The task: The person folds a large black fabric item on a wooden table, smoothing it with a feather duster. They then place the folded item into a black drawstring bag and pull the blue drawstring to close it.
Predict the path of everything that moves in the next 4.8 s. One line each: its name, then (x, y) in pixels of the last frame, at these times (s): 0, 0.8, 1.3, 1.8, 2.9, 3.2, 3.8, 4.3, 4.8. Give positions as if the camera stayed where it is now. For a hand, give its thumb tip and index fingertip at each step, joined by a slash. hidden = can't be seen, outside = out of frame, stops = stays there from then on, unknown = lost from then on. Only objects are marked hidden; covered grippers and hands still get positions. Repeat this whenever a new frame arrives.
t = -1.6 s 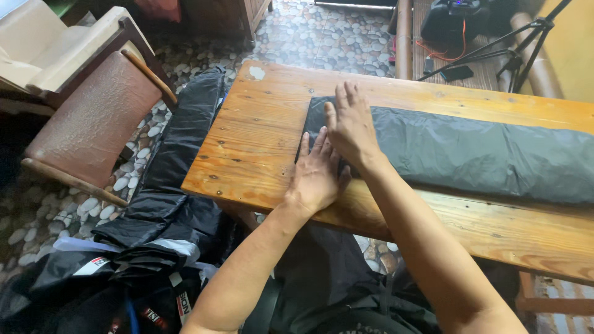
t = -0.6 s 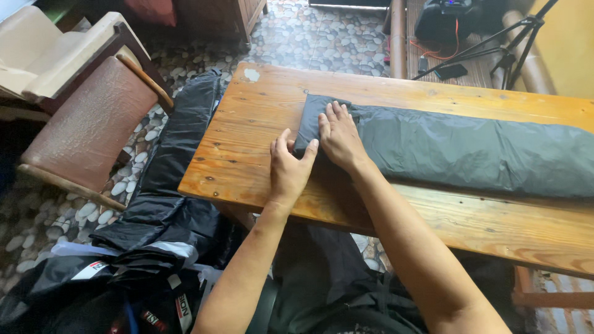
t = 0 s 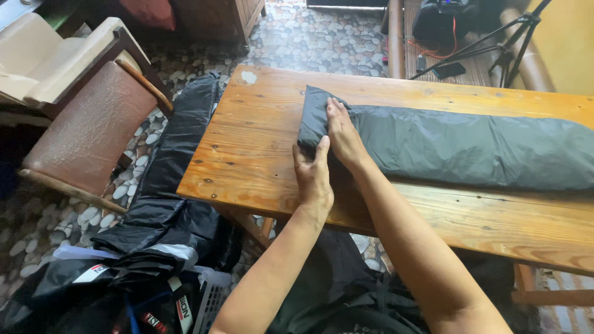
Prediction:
black fabric cover: (450, 145) (456, 148) (466, 147) (470, 148) (476, 149) stops
left hand: (333, 130)/(313, 128) (331, 142)/(310, 129) (343, 139)/(323, 119) (346, 149)/(334, 117) (353, 155)/(365, 128) (353, 154)/(367, 129) (352, 158)/(361, 131) (356, 161)/(362, 133) (386, 117)/(376, 104)
right hand: (331, 108)/(328, 98) (343, 126)/(345, 110) (347, 142)/(347, 116) (355, 135)/(357, 119) (383, 115)/(388, 114) (377, 121)/(391, 125) (390, 125)/(403, 112) (374, 132)/(382, 117) (379, 134)/(381, 118)

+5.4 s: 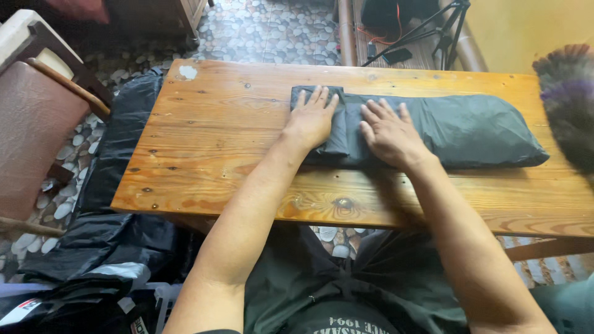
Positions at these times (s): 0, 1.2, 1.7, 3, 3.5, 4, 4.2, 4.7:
black fabric cover: (420, 128) (413, 132) (415, 132) (419, 132) (417, 133) (409, 134) stops
left hand: (331, 117)/(333, 102) (354, 125)/(343, 105) (349, 125)/(338, 99) (333, 121)/(325, 109) (328, 129)/(336, 114) stops
right hand: (362, 126)/(362, 108) (403, 119)/(410, 98) (335, 99)/(331, 92) (334, 136)/(335, 113) (375, 127)/(377, 108) (470, 121)/(479, 111) (471, 119)/(480, 110) (438, 123)/(446, 103)

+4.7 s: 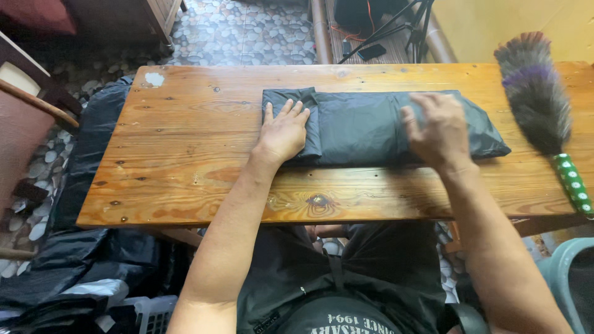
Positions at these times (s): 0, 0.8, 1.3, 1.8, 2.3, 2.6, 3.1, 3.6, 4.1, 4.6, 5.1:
black fabric cover: (381, 128) (380, 126) (383, 125) (385, 126) (380, 128) (377, 128) (379, 126) (379, 122) (377, 117) (327, 121) (320, 112)
left hand: (300, 126)/(308, 111) (284, 110)/(272, 96) (290, 123)/(263, 127) (297, 133)/(269, 108) (325, 163)/(304, 131) (326, 166)/(305, 126) (321, 160)/(307, 123) (307, 158)/(301, 118) (293, 152)/(292, 114) (284, 138)/(269, 103) (280, 136)/(269, 104)
right hand: (402, 115)/(409, 95) (316, 166)/(308, 140) (316, 166)/(310, 140) (316, 167)/(308, 140) (401, 134)/(405, 118) (469, 137)/(509, 129) (463, 140)/(455, 147) (403, 130)/(425, 140) (390, 128)/(416, 134) (395, 142)/(386, 117) (370, 148)/(368, 106)

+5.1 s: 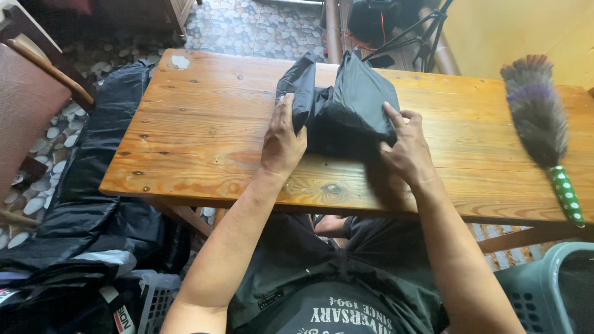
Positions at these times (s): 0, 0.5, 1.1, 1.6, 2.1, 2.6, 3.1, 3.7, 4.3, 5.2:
black fabric cover: (339, 107) (335, 111) (331, 111) (331, 114) (330, 117) (330, 115) (330, 119) stops
left hand: (299, 126)/(292, 94) (298, 124)/(289, 91) (317, 130)/(307, 93) (315, 143)/(319, 111) (310, 145)/(318, 121) (322, 126)/(316, 123) (321, 122)/(323, 108) (329, 123)/(322, 110) (323, 120)/(320, 98) (322, 124)/(319, 99)
right hand: (382, 145)/(384, 106) (388, 141)/(363, 116) (374, 143)/(349, 120) (365, 149)/(346, 118) (349, 145)/(342, 115) (326, 128)/(320, 109) (327, 115)/(334, 96) (328, 118)/(333, 101) (332, 116)/(336, 100) (361, 132)/(386, 131)

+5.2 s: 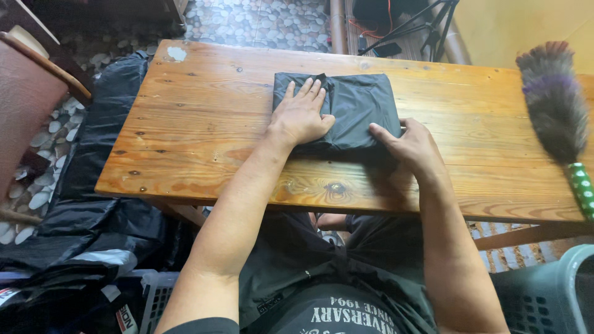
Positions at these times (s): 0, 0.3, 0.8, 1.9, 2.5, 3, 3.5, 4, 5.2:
black fabric cover: (336, 113) (337, 107) (310, 97) (314, 101) (330, 80) (333, 78) (339, 80) (360, 145) (347, 148)
left hand: (325, 118)/(322, 92) (325, 119)/(322, 92) (319, 116)/(313, 82) (305, 72)/(270, 54) (310, 63)/(310, 85) (311, 59)/(307, 83) (328, 69)/(308, 84) (386, 132)/(347, 122) (340, 114)/(335, 112)
right hand: (367, 126)/(392, 125) (370, 113)/(390, 111) (305, 138)/(322, 84) (315, 100)/(335, 96) (317, 108)/(342, 101) (326, 115)/(345, 102) (339, 110)/(356, 94) (392, 79)/(398, 104) (349, 104)/(355, 115)

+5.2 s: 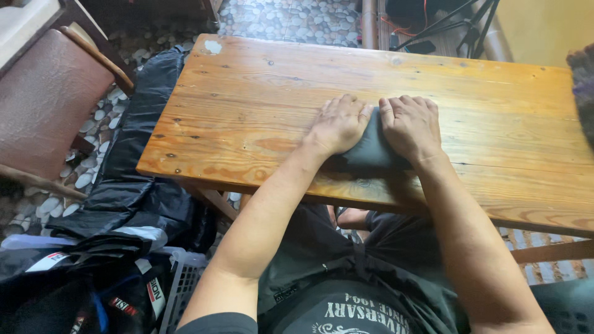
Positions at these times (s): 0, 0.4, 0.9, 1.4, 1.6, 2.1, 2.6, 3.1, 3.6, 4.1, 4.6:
black fabric cover: (374, 144) (379, 143) (381, 116) (383, 121) (380, 124) (379, 131) (374, 136) (366, 139) (348, 127) (349, 132) (353, 131)
left hand: (369, 109)/(364, 107) (370, 113)/(363, 110) (363, 94)/(342, 73) (356, 104)/(334, 82) (348, 109)/(334, 92) (346, 106)/(335, 105) (342, 99)/(337, 103) (325, 101)/(321, 104) (318, 123)/(295, 121) (319, 126)/(301, 130) (335, 132)/(298, 99)
right hand: (380, 99)/(385, 110) (375, 99)/(383, 112) (380, 84)/(397, 84) (368, 101)/(380, 81) (363, 103)/(374, 87) (352, 97)/(365, 95) (349, 93)/(365, 101) (327, 92)/(345, 106) (317, 70)/(337, 92) (301, 87)/(324, 99) (303, 82)/(326, 102)

